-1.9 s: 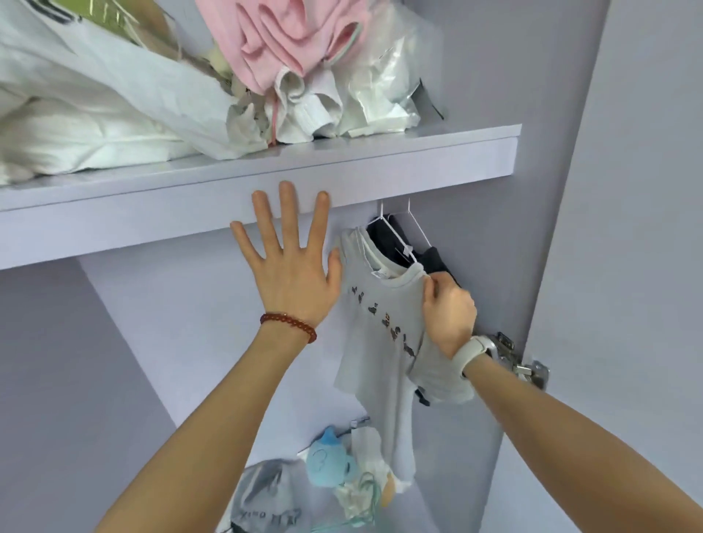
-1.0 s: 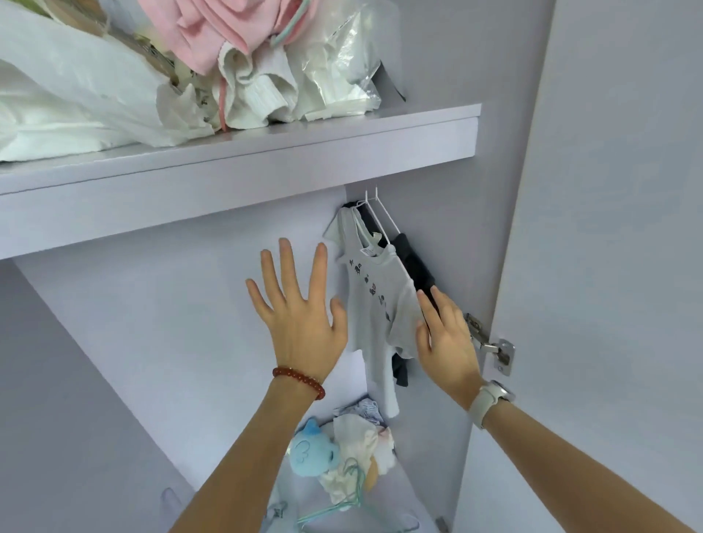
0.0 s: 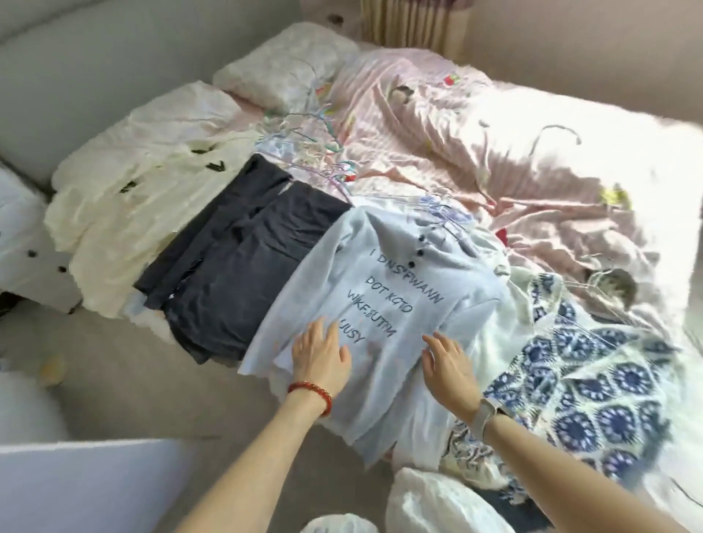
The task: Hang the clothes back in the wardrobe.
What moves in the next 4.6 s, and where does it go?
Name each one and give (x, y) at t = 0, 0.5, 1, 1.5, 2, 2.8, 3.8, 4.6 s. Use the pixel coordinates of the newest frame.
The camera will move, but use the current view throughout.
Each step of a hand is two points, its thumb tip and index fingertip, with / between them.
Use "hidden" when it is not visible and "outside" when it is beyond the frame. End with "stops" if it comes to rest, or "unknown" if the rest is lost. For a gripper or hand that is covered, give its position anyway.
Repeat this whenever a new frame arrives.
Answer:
blue and cream crochet cardigan: (571, 385) (574, 383) (590, 374) (676, 356) (596, 316) outside hidden hidden
left hand: (342, 339)/(335, 312) (515, 324)/(513, 302) (519, 302)/(512, 294) (604, 275)/(592, 279) (454, 238)/(452, 245) outside unknown
right hand: (425, 349)/(424, 332) (626, 343)/(633, 332) (655, 326)/(646, 334) outside (590, 220)/(577, 225) outside unknown

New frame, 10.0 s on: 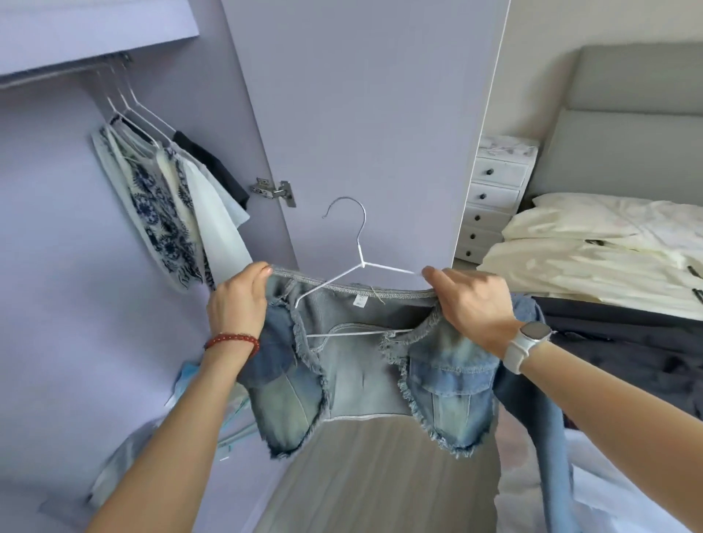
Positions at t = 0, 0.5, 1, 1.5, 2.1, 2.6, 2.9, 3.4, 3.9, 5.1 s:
cropped denim jacket: (368, 357) (340, 338) (330, 330) (320, 331) (311, 346) (235, 359) (190, 308) (171, 218) (190, 224) hidden
left hand: (260, 267)/(263, 264) (239, 295)/(236, 288) (199, 305)/(200, 296) (180, 320)/(186, 336) (198, 308)/(203, 302) (106, 292)/(99, 287) (42, 178)/(25, 142) outside (32, 150)/outside outside
right hand: (444, 280)/(428, 268) (410, 259)/(394, 255) (423, 234)/(404, 229) (415, 232)/(396, 227) (358, 243)/(341, 224) (265, 242)/(263, 246) (193, 202)/(197, 202) (145, 128)/(149, 129) (175, 169)/(176, 150) outside

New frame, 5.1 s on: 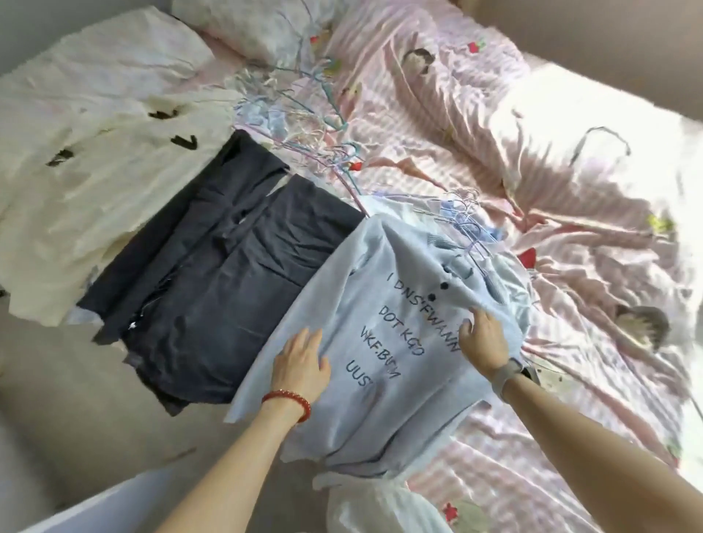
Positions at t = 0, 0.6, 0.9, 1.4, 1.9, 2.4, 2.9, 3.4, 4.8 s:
grey collared sweater with lettering: (390, 341) (409, 318) (425, 323) (351, 405) outside outside hidden hidden hidden
left hand: (323, 348)/(317, 318) (388, 288)/(377, 269) (443, 260)/(437, 242) (265, 389)/(273, 404) outside unknown
right hand: (468, 324)/(467, 311) (500, 285)/(500, 301) (514, 315)/(513, 335) (403, 344)/(407, 343) outside unknown

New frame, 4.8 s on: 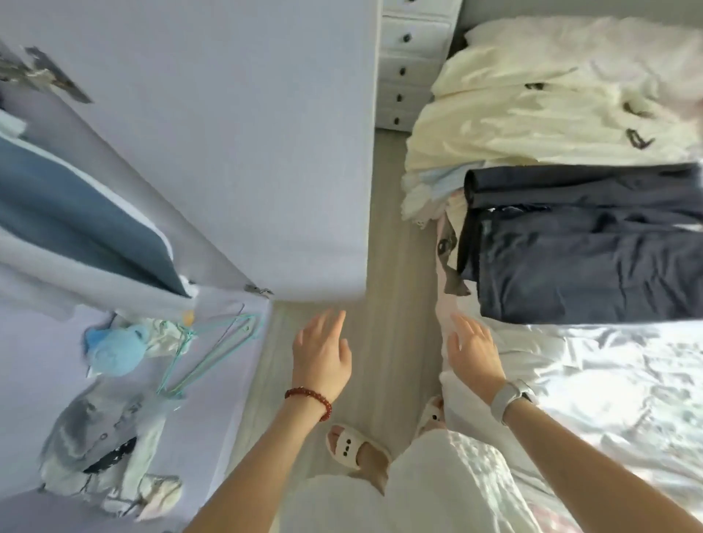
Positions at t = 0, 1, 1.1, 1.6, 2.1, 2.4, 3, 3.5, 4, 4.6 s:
white long-sleeved top with beaded decoration: (604, 390) (529, 399) (530, 392) (525, 402) (530, 418) (530, 432) (455, 386) (259, 378) (73, 419) outside
left hand: (342, 349)/(342, 324) (638, 420)/(644, 404) (646, 415)/(647, 400) outside outside outside (453, 318)/(442, 338) (85, 451)/(94, 454) outside unknown
right hand: (453, 330)/(453, 310) outside outside outside outside outside (607, 327)/(594, 326) (294, 366)/(309, 353) outside outside

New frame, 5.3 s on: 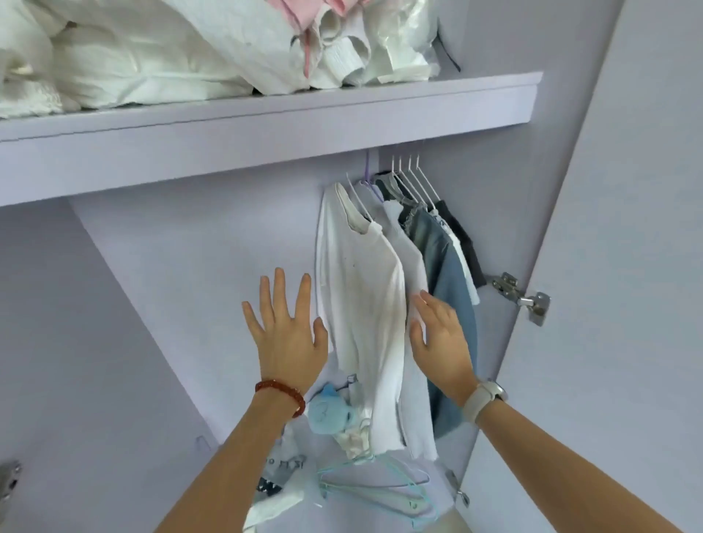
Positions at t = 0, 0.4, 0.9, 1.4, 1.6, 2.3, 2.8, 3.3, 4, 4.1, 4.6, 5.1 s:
white T-shirt with pink paw prints: hidden hidden hidden hidden hidden hidden outside outside (430, 524) (417, 491) (351, 339) (348, 323)
left hand: (314, 316)/(303, 273) outside unknown
right hand: (414, 319)/(412, 300) outside unknown

